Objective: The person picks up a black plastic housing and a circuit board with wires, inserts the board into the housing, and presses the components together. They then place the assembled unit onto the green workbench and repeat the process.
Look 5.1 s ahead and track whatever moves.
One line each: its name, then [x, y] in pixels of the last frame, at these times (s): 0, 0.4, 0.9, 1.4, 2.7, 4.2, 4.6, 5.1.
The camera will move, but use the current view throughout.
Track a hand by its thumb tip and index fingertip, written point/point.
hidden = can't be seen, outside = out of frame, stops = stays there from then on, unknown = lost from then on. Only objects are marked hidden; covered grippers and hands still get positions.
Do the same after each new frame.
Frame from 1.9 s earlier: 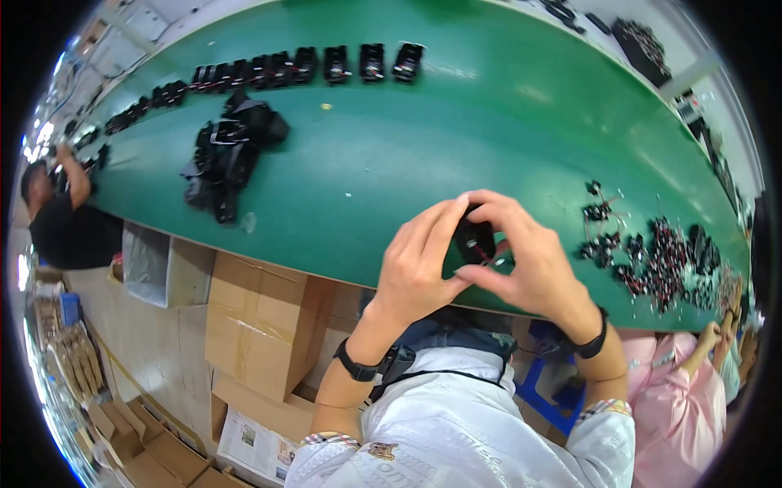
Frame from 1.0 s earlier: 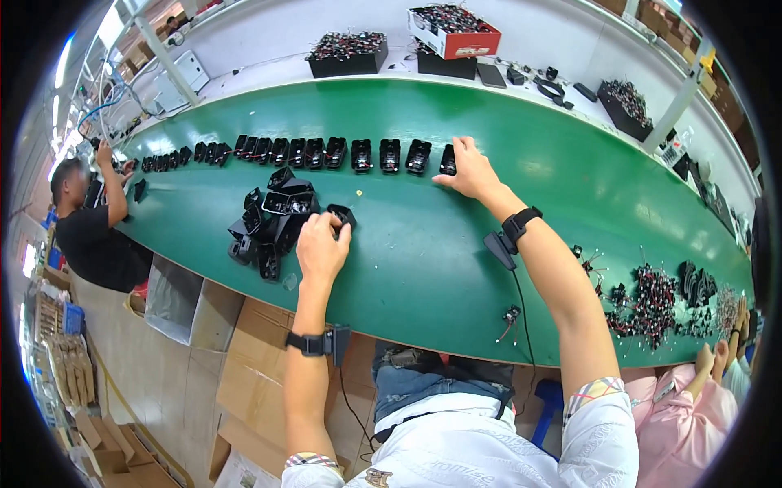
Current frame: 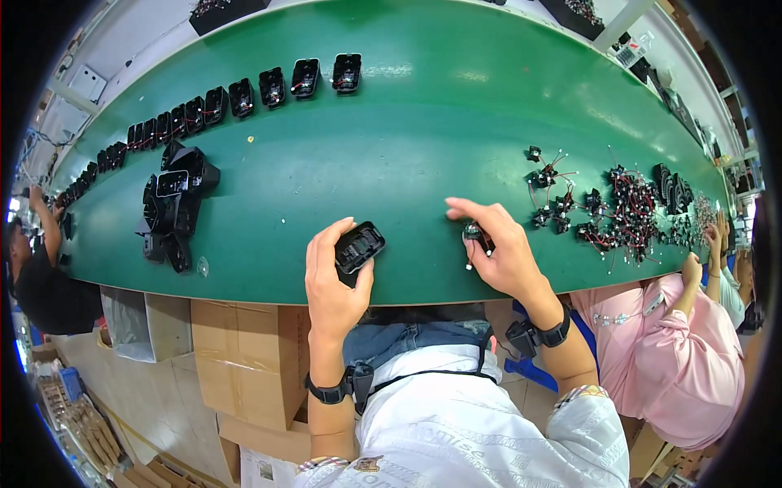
black plastic housing: [358, 248] [381, 258] [380, 254] [390, 266] [424, 296] [341, 77] stops
small circuit board with wires: [473, 232] [482, 221] [459, 235] [446, 237] [426, 315] hidden hidden hidden
small circuit board with wires: hidden [448, 301] hidden hidden hidden hidden hidden [389, 337]
left hand: [365, 259]/[349, 221] [389, 273]/[369, 229] [393, 275]/[368, 230] [398, 284]/[378, 240] [401, 308]/[427, 253] [402, 258]/[400, 248] [403, 265]/[400, 254] [398, 341]/[379, 320]
right hand: [473, 238]/[454, 207] [474, 223]/[474, 208] [471, 238]/[466, 220] [455, 243]/[455, 231] [432, 317]/[432, 308] [389, 116]/[391, 84] [474, 234]/[473, 197] [408, 353]/[402, 332]

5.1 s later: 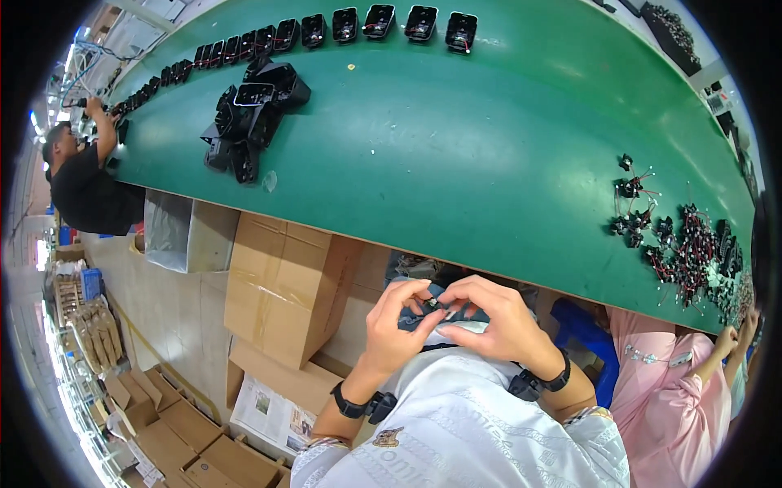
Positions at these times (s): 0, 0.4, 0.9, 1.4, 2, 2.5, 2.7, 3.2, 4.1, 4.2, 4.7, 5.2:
black plastic housing: [246, 165] [246, 165] [246, 165] [246, 165] [246, 165] [246, 165] [246, 165] [330, 204] [487, 237] [489, 239] [485, 233] [483, 230]
small circuit board with wires: [433, 304] [451, 299] [467, 295] [459, 293] [506, 245] [493, 239] [495, 238] [499, 233] [478, 245] [481, 251] [487, 258] [475, 248]
black plastic housing: [254, 95] [254, 95] [254, 95] [254, 95] [255, 103] [296, 101] [308, 96] stops
black plastic housing: [295, 91] [295, 91] [295, 91] [295, 91] [295, 91] [341, 101] [354, 100] stops
black plastic housing: hidden hidden hidden hidden [268, 135] [316, 134] stops
left hand: [439, 310]/[427, 284] [459, 307]/[440, 285] [450, 292]/[452, 287] [452, 265]/[454, 274] [253, 116]/[230, 93] [300, 112]/[279, 88] [277, 112]/[250, 96] [349, 203]/[318, 197] [463, 217]/[494, 206] [460, 219]/[490, 206] [455, 236]/[466, 197] [452, 220]/[479, 194]
right hand: [446, 326]/[448, 302] [460, 302]/[463, 289] [470, 301]/[484, 286] [471, 302]/[463, 288] [503, 253]/[510, 251] [493, 245]/[495, 241] [496, 244]/[498, 240] [502, 236]/[503, 233] [484, 251]/[490, 245] [490, 253]/[498, 248] [488, 260]/[505, 261] [484, 272]/[500, 250]

